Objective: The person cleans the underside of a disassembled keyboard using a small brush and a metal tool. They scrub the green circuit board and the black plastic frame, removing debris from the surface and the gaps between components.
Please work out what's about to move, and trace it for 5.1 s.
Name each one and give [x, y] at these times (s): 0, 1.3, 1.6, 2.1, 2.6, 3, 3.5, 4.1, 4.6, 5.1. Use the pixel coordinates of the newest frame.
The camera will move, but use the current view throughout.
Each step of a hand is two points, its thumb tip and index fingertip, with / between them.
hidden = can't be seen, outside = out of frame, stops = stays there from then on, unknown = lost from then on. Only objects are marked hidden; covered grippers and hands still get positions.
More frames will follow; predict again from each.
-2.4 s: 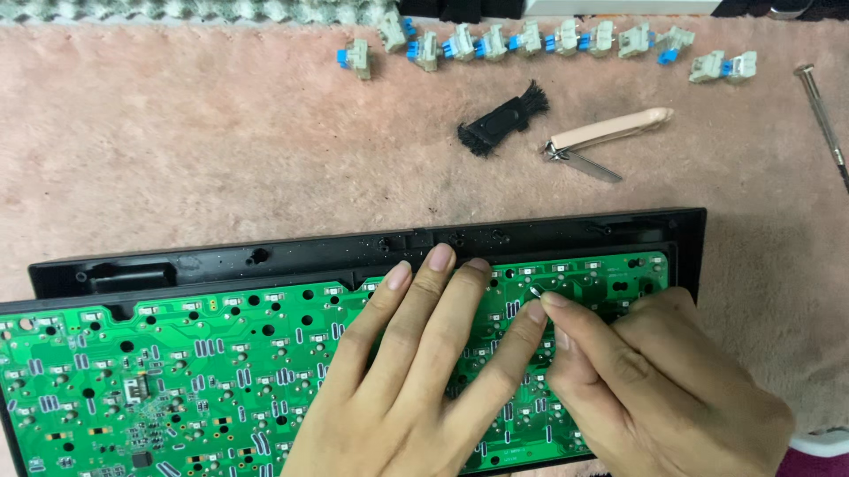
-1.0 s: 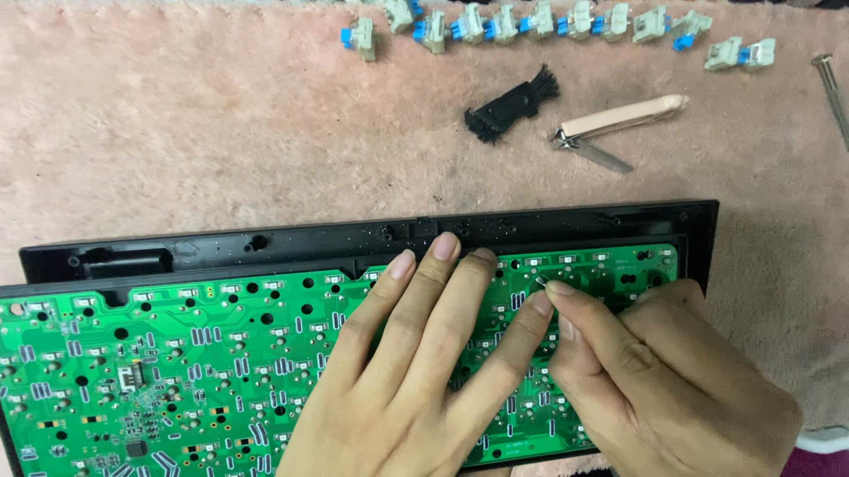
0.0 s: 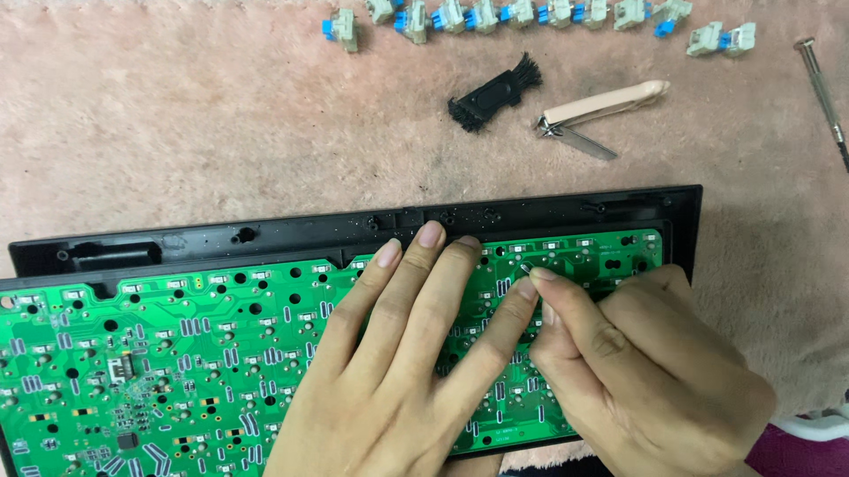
small silver precision screwdriver: [528, 269] [670, 195] [658, 209] [658, 205] [656, 209] [650, 199] [637, 205] [661, 199] [654, 202] [633, 194]
left hand: [550, 455]/[532, 278] [497, 362]/[549, 283] [495, 345]/[545, 279] [554, 447]/[541, 269] outside/[540, 270] [557, 472]/[543, 269] [564, 468]/[542, 270] [564, 470]/[546, 271] outside/[544, 270] [557, 457]/[541, 271]
right hand: [559, 277]/[540, 271] [615, 209]/[648, 192] [583, 221]/[641, 202] [589, 218]/[636, 203] [581, 220]/[632, 201] [568, 224]/[625, 196] [557, 224]/[602, 208] [578, 210]/[627, 198] [567, 217]/[621, 204] [550, 216]/[595, 211]

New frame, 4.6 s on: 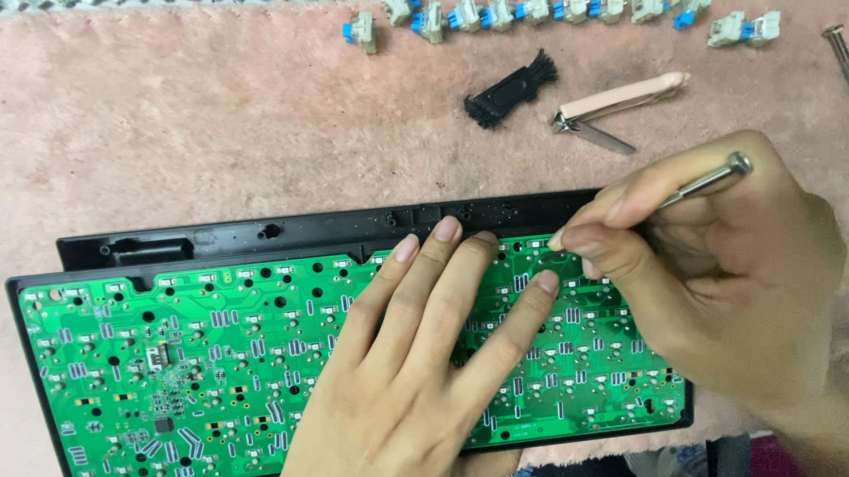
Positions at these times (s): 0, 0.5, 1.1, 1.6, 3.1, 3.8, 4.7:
small silver precision screwdriver: [663, 203] [642, 195] [660, 217] [655, 224] [721, 243] [560, 273] [551, 266]
left hand: [567, 473]/[551, 271] [561, 453]/[548, 272] [568, 472]/[549, 271] [566, 469]/[549, 271] [479, 350]/[548, 273] [505, 328]/[558, 269] [504, 334]/[557, 268]
right hand: [575, 218]/[630, 205] [558, 217]/[603, 212] [565, 232]/[615, 218] [555, 237]/[611, 217] [624, 244]/[654, 246] [598, 276]/[567, 265] [595, 283]/[556, 249]

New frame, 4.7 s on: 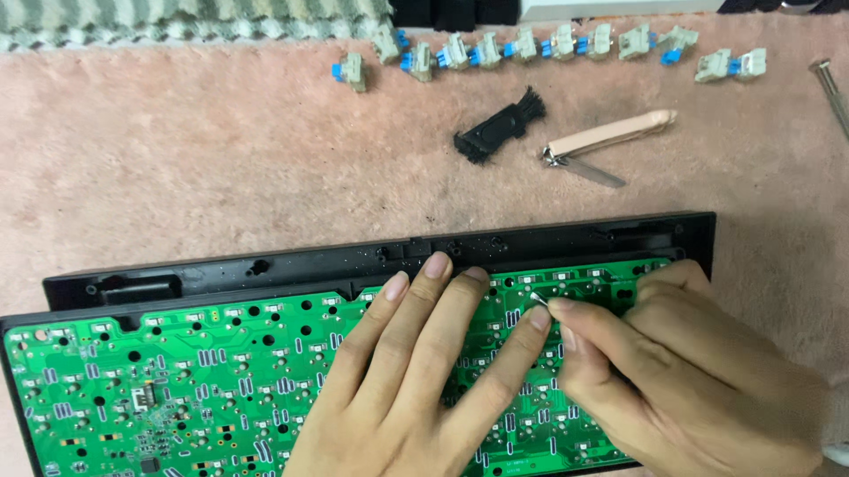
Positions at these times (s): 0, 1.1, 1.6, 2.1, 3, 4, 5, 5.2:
right hand: [587, 318]/[547, 285] [585, 316]/[549, 295] [591, 314]/[539, 287] [594, 311]/[542, 291] [584, 314]/[535, 287] [586, 300]/[543, 288] [598, 320]/[538, 284] [582, 318]/[534, 290]

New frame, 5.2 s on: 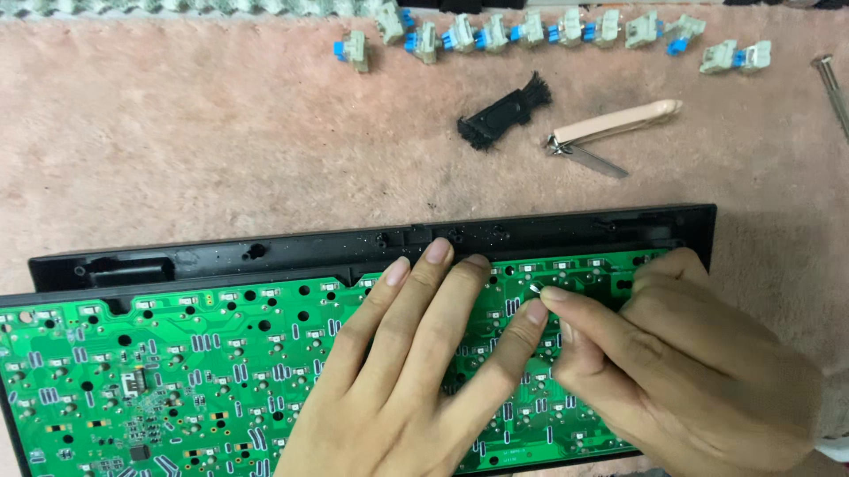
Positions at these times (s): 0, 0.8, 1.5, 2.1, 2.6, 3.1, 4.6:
small black brush: [503, 111] [503, 111] [503, 111] [503, 111] [503, 142] hidden [665, 218]
green keyboard circuit board in black frame: [337, 376] [337, 376] [337, 376] [337, 376] [348, 372] [337, 368] [365, 357]
left hand: [497, 366]/[542, 298] [489, 366]/[543, 297] [476, 392]/[540, 305] [490, 427]/[541, 366] [450, 461]/[491, 383] [458, 460]/[490, 371] outside/[496, 373]
right hand: [583, 309]/[535, 279] [581, 321]/[548, 275] [739, 245]/[726, 211] [736, 196]/[704, 152] [510, 162]/[521, 133] [640, 310]/[533, 288] [675, 207]/[569, 225]

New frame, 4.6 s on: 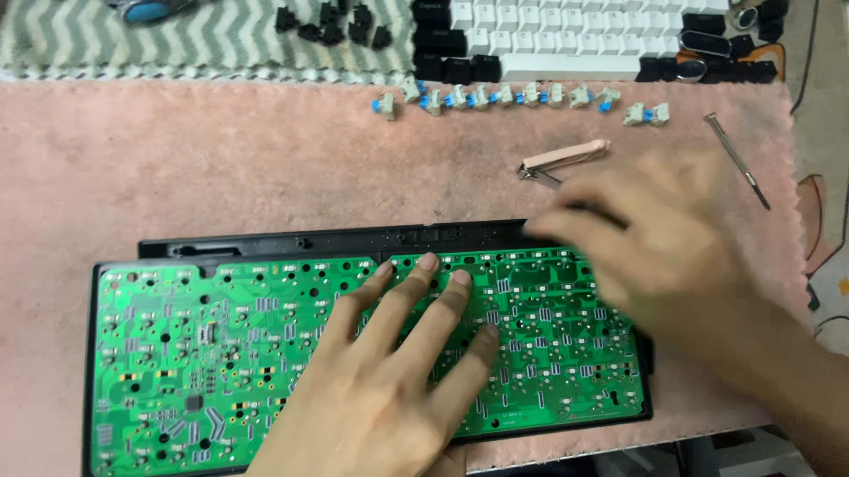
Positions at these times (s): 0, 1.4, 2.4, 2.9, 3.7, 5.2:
small black brush: [597, 212] [661, 177] hidden hidden hidden hidden
pink nail clipper: [561, 158] [605, 147] [490, 253] [483, 270] [509, 291] [537, 307]
green keyboard circuit board in black frame: [369, 352] [369, 352] [369, 352] [369, 352] [392, 357] [401, 359]
left hand: [514, 432]/[489, 330] [398, 336]/[458, 281] [518, 317]/[513, 184] [501, 307]/[487, 255] [521, 298]/[547, 237] [528, 280]/[590, 266]
right hand: [607, 209]/[536, 225] [589, 153]/[575, 126] [591, 227]/[578, 209] [559, 264]/[559, 225] [561, 248]/[566, 260] [569, 220]/[578, 266]

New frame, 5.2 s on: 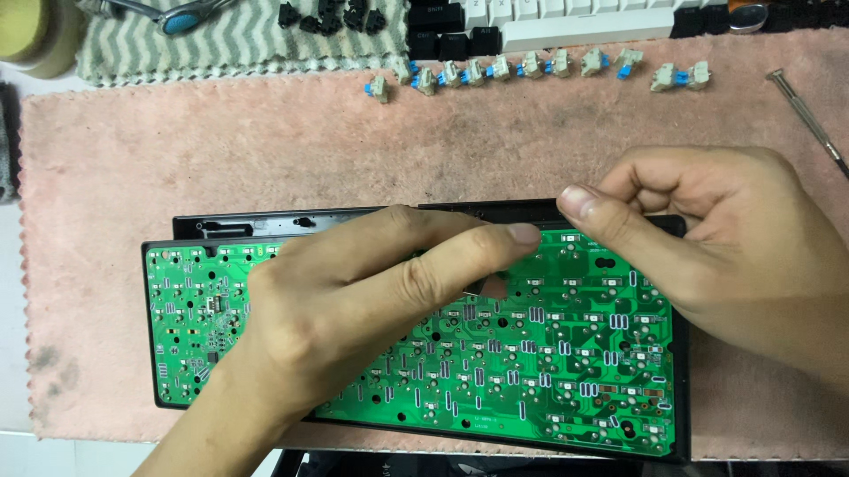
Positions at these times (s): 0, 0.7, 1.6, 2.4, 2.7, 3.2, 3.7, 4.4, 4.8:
pink nail clipper: [480, 282] [483, 257] [456, 228] hidden hidden [462, 280] [460, 293] [473, 282] [480, 290]
left hand: [469, 254]/[527, 239] [492, 251]/[498, 224] [477, 276]/[466, 164] [463, 281]/[499, 222] [458, 285]/[509, 236] [468, 249]/[521, 239] [470, 260]/[520, 246] [472, 240]/[510, 223] [482, 241]/[509, 221]

